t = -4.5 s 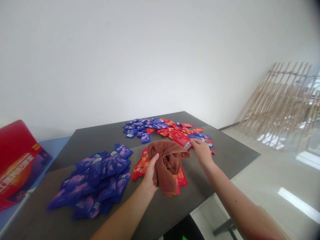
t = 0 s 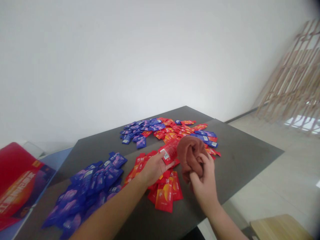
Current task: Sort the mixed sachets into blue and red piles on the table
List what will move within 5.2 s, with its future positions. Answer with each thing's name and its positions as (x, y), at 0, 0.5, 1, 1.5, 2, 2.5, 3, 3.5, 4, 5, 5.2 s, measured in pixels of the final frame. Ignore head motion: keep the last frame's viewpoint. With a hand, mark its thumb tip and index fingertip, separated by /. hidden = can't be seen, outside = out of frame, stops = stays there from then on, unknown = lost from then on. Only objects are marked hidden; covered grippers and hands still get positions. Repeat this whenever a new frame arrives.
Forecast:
brown cloth: (190, 157) (188, 173) (175, 180) (156, 203) (190, 177) (189, 179) (150, 187) (127, 193) (135, 199) (133, 198) (150, 212)
red sachet: (169, 153) (159, 175) (161, 184) (152, 196) (145, 205) (151, 209) (127, 208) hidden hidden hidden hidden
red sachet: hidden hidden hidden hidden hidden hidden hidden hidden (177, 141) (154, 189) (156, 188)
left hand: (166, 152)/(174, 149) (157, 187)/(163, 168) (159, 204)/(162, 204) (165, 212)/(171, 202) (137, 207)/(137, 213) (146, 218)/(152, 204) (151, 196)/(148, 173) (118, 181)/(126, 175) (128, 184)/(137, 178) (136, 209)/(131, 193) (146, 223)/(138, 206)
right hand: (191, 174)/(194, 157) (188, 169)/(186, 155) (177, 176)/(179, 163) (157, 208)/(160, 185) (190, 177)/(196, 168) (189, 179)/(194, 171) (156, 204)/(157, 179) (165, 141)/(165, 137) (177, 147)/(177, 141) (154, 186)/(153, 177) (148, 192)/(143, 184)

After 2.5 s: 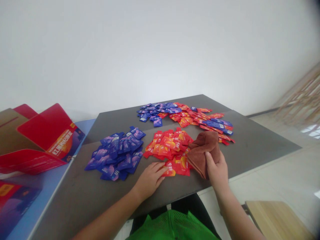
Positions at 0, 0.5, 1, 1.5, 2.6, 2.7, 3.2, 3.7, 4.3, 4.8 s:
brown cloth: (204, 153) (171, 152) (151, 154) (158, 160) (159, 156) (175, 166) (165, 164) (138, 153) (140, 154) (145, 155)
red sachet: (169, 169) (153, 163) hidden hidden hidden hidden hidden hidden hidden hidden
red sachet: hidden hidden hidden (191, 124) (177, 153) (180, 151) (198, 143) (182, 139) hidden hidden
left hand: (163, 176)/(168, 168) (175, 157)/(169, 143) (144, 144)/(149, 142) (153, 148)/(158, 146) (163, 163)/(156, 153) (171, 173)/(165, 160) (168, 160)/(165, 149) (133, 149)/(137, 144) (133, 150)/(135, 144) (139, 150)/(140, 146)
right hand: (206, 152)/(209, 147) (177, 164)/(178, 147) (180, 122)/(180, 119) (190, 130)/(191, 124) (178, 150)/(175, 144) (175, 152)/(169, 147) (198, 151)/(192, 141) (181, 142)/(177, 139) (159, 169)/(157, 164) (183, 139)/(182, 137)

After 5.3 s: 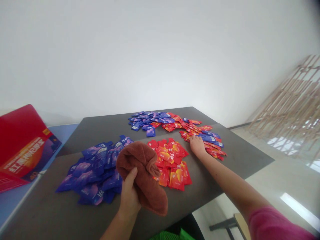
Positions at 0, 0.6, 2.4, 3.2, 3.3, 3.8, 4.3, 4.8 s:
brown cloth: (142, 175) (156, 187) (147, 197) (184, 223) (186, 222) (188, 209) (185, 195) (181, 196)
red sachet: (187, 137) (171, 144) hidden (152, 157) (158, 165) hidden hidden hidden
left hand: (136, 167)/(135, 160) (148, 175)/(156, 173) (144, 160)/(147, 161) (155, 161)/(152, 150) (163, 169)/(160, 156) (167, 168)/(167, 157) (157, 161)/(152, 152) (182, 191)/(179, 171)
right hand: (188, 143)/(190, 140) (185, 147)/(180, 148) (157, 208)/(144, 191) (185, 219)/(176, 199) (188, 216)/(179, 193) (189, 198)/(184, 181) (182, 180)/(180, 167) (187, 190)/(184, 170)

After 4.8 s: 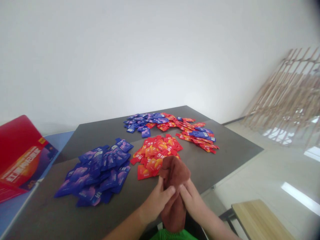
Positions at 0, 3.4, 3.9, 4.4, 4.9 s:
brown cloth: (174, 189) (153, 182) (165, 199) (175, 207) (173, 201)
red sachet: hidden (148, 149) (152, 180) (147, 152) hidden
left hand: (174, 184)/(172, 167) (145, 160)/(149, 163) (146, 162)/(151, 162) (149, 146)/(146, 141) (179, 210)/(171, 167)
right hand: (179, 182)/(177, 166) (163, 202)/(148, 186) (165, 209)/(161, 188) (179, 202)/(175, 191) (179, 190)/(172, 179)

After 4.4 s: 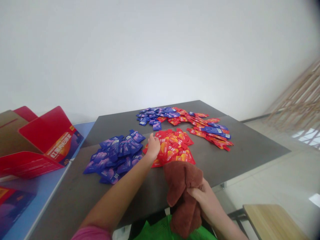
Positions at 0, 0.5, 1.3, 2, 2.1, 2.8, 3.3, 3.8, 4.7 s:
brown cloth: (183, 193) (182, 188) (160, 196) (149, 178) (153, 180) (162, 185) (164, 188) (156, 200) (176, 174)
red sachet: hidden hidden (217, 141) (165, 146) (161, 144) (161, 145) (165, 147) (151, 160) (152, 168)
left hand: (160, 138)/(157, 133) (188, 196)/(181, 158) (157, 180)/(152, 168) (140, 166)/(146, 162) (149, 168)/(153, 163) (162, 176)/(156, 150) (157, 171)/(160, 158) (147, 152)/(155, 150) (146, 154)/(154, 158)
right hand: (188, 190)/(184, 180) (189, 179)/(182, 169) (223, 144)/(218, 140) (180, 165)/(167, 162) (176, 164)/(166, 158) (164, 172)/(167, 161) (168, 167)/(171, 165) (166, 182)/(168, 183) (182, 174)/(184, 163)

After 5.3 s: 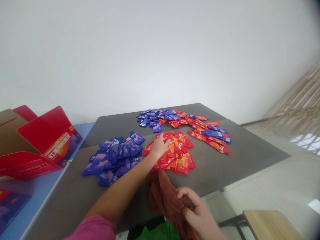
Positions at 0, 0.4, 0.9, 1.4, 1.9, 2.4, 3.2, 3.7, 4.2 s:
brown cloth: (170, 200) (187, 193) (173, 190) (170, 187) (169, 182) (155, 186) (178, 194) (164, 175) (163, 178)
red sachet: (218, 147) (218, 147) (214, 144) (215, 156) (196, 184) (193, 185) (197, 168) (204, 154) (181, 146)
left hand: (170, 139)/(167, 135) (189, 205)/(189, 170) (170, 186)/(162, 167) (168, 183)/(160, 165) (166, 180)/(168, 156) (177, 200)/(193, 187) (178, 189)/(170, 162) (160, 176)/(160, 160) (159, 179)/(160, 165)
right hand: (185, 215)/(179, 203) (193, 187)/(187, 175) (214, 149)/(216, 144) (222, 163)/(218, 161) (196, 181)/(192, 188) (192, 177)/(186, 163) (197, 155)/(188, 154) (211, 141)/(200, 141) (178, 144)/(184, 136)

